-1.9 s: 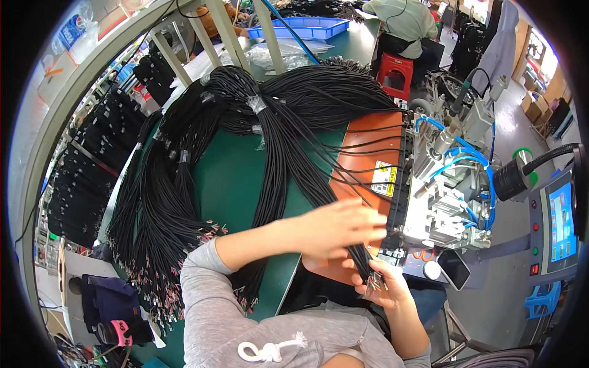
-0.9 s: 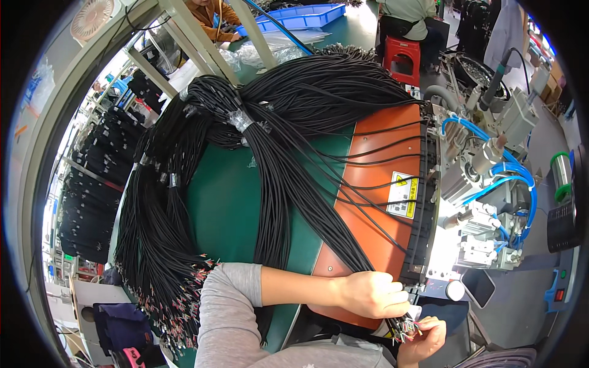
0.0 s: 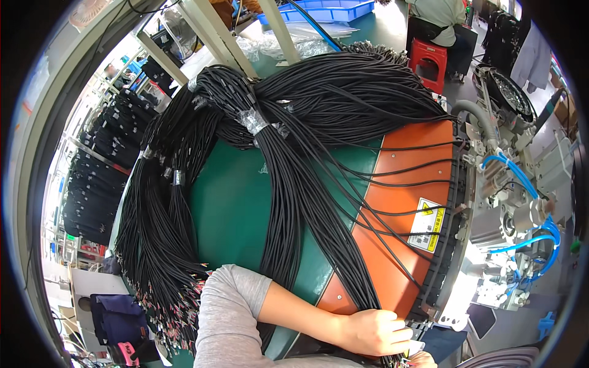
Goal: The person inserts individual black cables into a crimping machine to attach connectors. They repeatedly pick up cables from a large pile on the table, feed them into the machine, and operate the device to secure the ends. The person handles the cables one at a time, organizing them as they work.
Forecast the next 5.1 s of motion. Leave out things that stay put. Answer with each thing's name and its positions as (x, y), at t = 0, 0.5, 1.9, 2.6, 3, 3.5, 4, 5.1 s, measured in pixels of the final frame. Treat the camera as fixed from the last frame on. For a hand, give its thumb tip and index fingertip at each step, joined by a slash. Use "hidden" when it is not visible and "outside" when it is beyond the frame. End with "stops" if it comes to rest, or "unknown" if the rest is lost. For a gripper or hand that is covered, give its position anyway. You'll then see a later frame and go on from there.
bundle of black cables with stripped ends: (336, 241) (328, 241) (334, 236) (361, 261) (369, 271) (361, 266) (357, 267) (357, 270)
single black cable: hidden hidden hidden (407, 330) (423, 336) (423, 329) (419, 331) (419, 333)
left hand: (396, 346)/(408, 340) (387, 343)/(401, 336) (396, 336)/(407, 331) (395, 333)/(406, 330) (403, 349)/(426, 330) (411, 334)/(413, 332) stops
right hand: (409, 366)/(410, 365) (401, 362)/(408, 364) (425, 355)/(421, 354) (412, 342)/(421, 335) (419, 342)/(436, 334) (428, 334)/(433, 329) (423, 339)/(427, 338) (424, 339)/(431, 340)

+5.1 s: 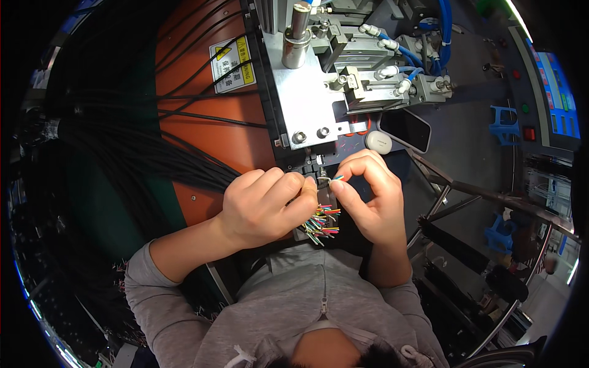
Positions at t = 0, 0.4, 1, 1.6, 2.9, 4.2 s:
bundle of black cables with stripped ends: (175, 161) (175, 163) (175, 164) (175, 162) (172, 154) (157, 153)
single black cable: (316, 179) (313, 165) (312, 159) (312, 159) (248, 145) (248, 145)
left hand: (303, 188)/(307, 187) (301, 185)/(320, 171) (298, 177)/(319, 163) (295, 180)/(316, 162) (296, 175)/(297, 161) (305, 200)/(315, 175)
right hand: (332, 183)/(342, 179) (333, 164)/(336, 159) (329, 158)/(334, 160) (325, 157)/(331, 161) (349, 143)/(349, 139) (323, 189)/(334, 180)

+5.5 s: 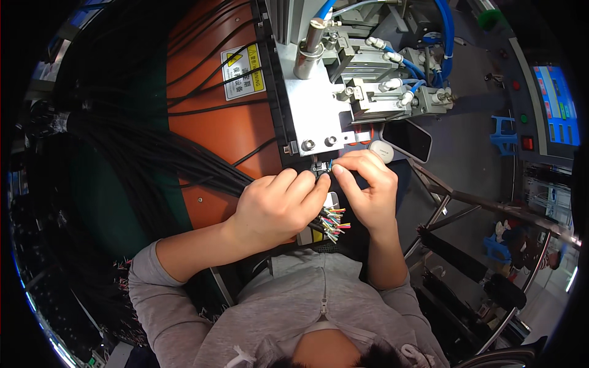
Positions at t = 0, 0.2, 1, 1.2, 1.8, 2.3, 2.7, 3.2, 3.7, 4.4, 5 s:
single black cable: (318, 172) (316, 168) (310, 162) (240, 118) stops
single black cable: hidden hidden hidden hidden (333, 191) (324, 174) (329, 178) (320, 167) (317, 167) (245, 145) (245, 145)
single black cable: hidden hidden hidden hidden hidden hidden hidden hidden hidden (317, 199) (321, 180)
left hand: (306, 193)/(324, 177) (305, 185)/(323, 170) (299, 184)/(306, 173) (290, 186)/(294, 176) (308, 201)/(322, 179) (312, 193)/(310, 180) (304, 199)/(319, 178) (304, 189)/(320, 172) (304, 186)/(313, 172) (299, 194)/(309, 175) (309, 195)/(310, 178)
right hand: (337, 169)/(340, 166) (334, 168)/(338, 169) (327, 160)/(331, 161) (331, 169)/(335, 163) (327, 196)/(337, 183) (323, 176)/(331, 169) (340, 184)/(344, 181) (334, 169)/(338, 168) (332, 166)/(332, 171) (326, 214)/(323, 202) (319, 182)/(321, 172)

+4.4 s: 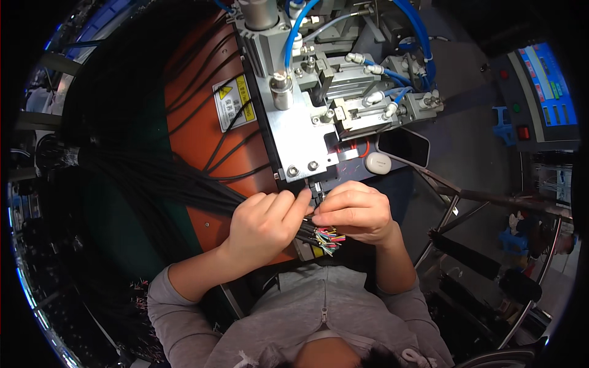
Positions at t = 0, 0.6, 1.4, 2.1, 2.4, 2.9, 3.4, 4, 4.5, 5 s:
single black cable: (310, 217) (311, 201) (315, 197) (317, 195) (311, 188) (311, 185) (241, 152) stops
left hand: (297, 213)/(304, 195) (304, 214)/(303, 198) (309, 215)/(306, 202) (301, 217)/(320, 198) (300, 211)/(317, 190) (302, 205)/(309, 189) (292, 207)/(293, 198) (310, 215)/(309, 198) (302, 215)/(303, 207) (302, 220)/(316, 200)
right hand: (323, 229)/(318, 219) (312, 201)/(313, 191) (318, 196)/(328, 194) (334, 193)/(336, 187) (329, 186)/(332, 186) (326, 182)/(328, 186) (325, 201)/(327, 193) (326, 204)/(340, 189) (322, 196)/(332, 194) (333, 198)/(335, 196)

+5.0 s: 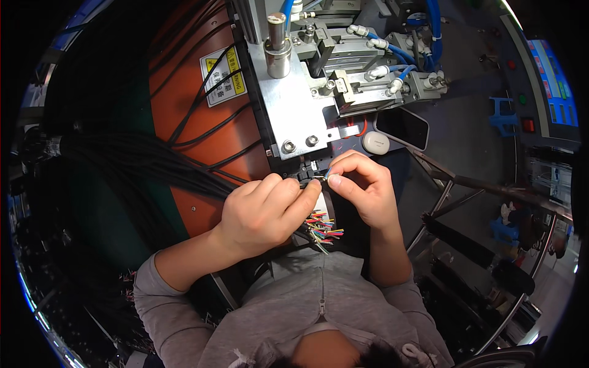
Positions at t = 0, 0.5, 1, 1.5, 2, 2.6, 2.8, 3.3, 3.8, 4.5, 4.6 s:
bundle of black cables with stripped ends: (166, 166) (169, 169) (167, 167) (167, 168) (164, 169) (166, 166) (167, 165) (167, 168) (167, 166) (158, 166) (145, 163)
single black cable: (313, 180) (306, 167) (307, 163) (235, 145) (235, 145) (235, 145) (235, 145) (235, 145) (235, 145) hidden hidden
single black cable: hidden hidden hidden (298, 187) (310, 188) (309, 180) (311, 175) (308, 168) (307, 164) hidden hidden
left hand: (296, 202)/(312, 181) (294, 189)/(311, 168) (294, 183)/(303, 167) (283, 192)/(291, 172) (300, 208)/(299, 193) (300, 191)/(300, 182) (295, 192)/(304, 180) (296, 189)/(313, 170) (296, 185)/(305, 168) (287, 208)/(288, 183) (265, 201)/(268, 160)
right hand: (329, 178)/(332, 176) (325, 168)/(329, 168) (322, 160)/(325, 161) (308, 204)/(306, 189) (320, 197)/(334, 184) (313, 179)/(324, 172) (322, 179)/(332, 177) (324, 165)/(329, 166) (325, 162)/(324, 168) (282, 233)/(281, 215) (280, 234)/(283, 228)

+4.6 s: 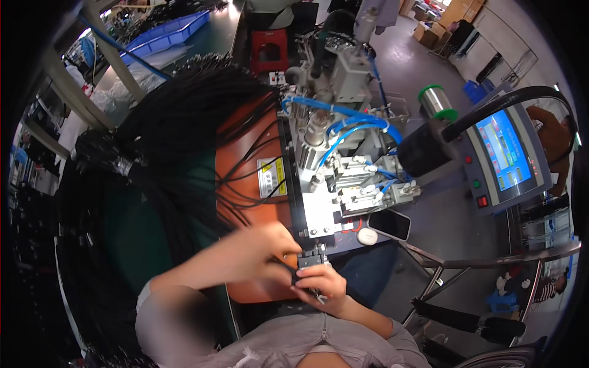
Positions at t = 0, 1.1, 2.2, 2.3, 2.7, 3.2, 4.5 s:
bundle of black cables with stripped ends: (207, 219) (234, 240) (237, 245) (237, 244) (229, 241) (216, 224) (236, 232)
bunch of black cables with metal connectors: hidden (245, 87) (223, 112) (223, 111) (243, 57) hidden hidden
left hand: (290, 262)/(296, 238) (250, 64)/(265, 73) (225, 118)/(236, 107) (225, 119)/(236, 107) (243, 54)/(227, 43) (285, 267)/(295, 253) (310, 265)/(315, 256)
right hand: (294, 289)/(297, 283) (298, 287)/(305, 282) (304, 289)/(313, 283) (304, 288)/(312, 283) (301, 286)/(308, 283) (309, 277)/(309, 255) (324, 255)/(335, 256)

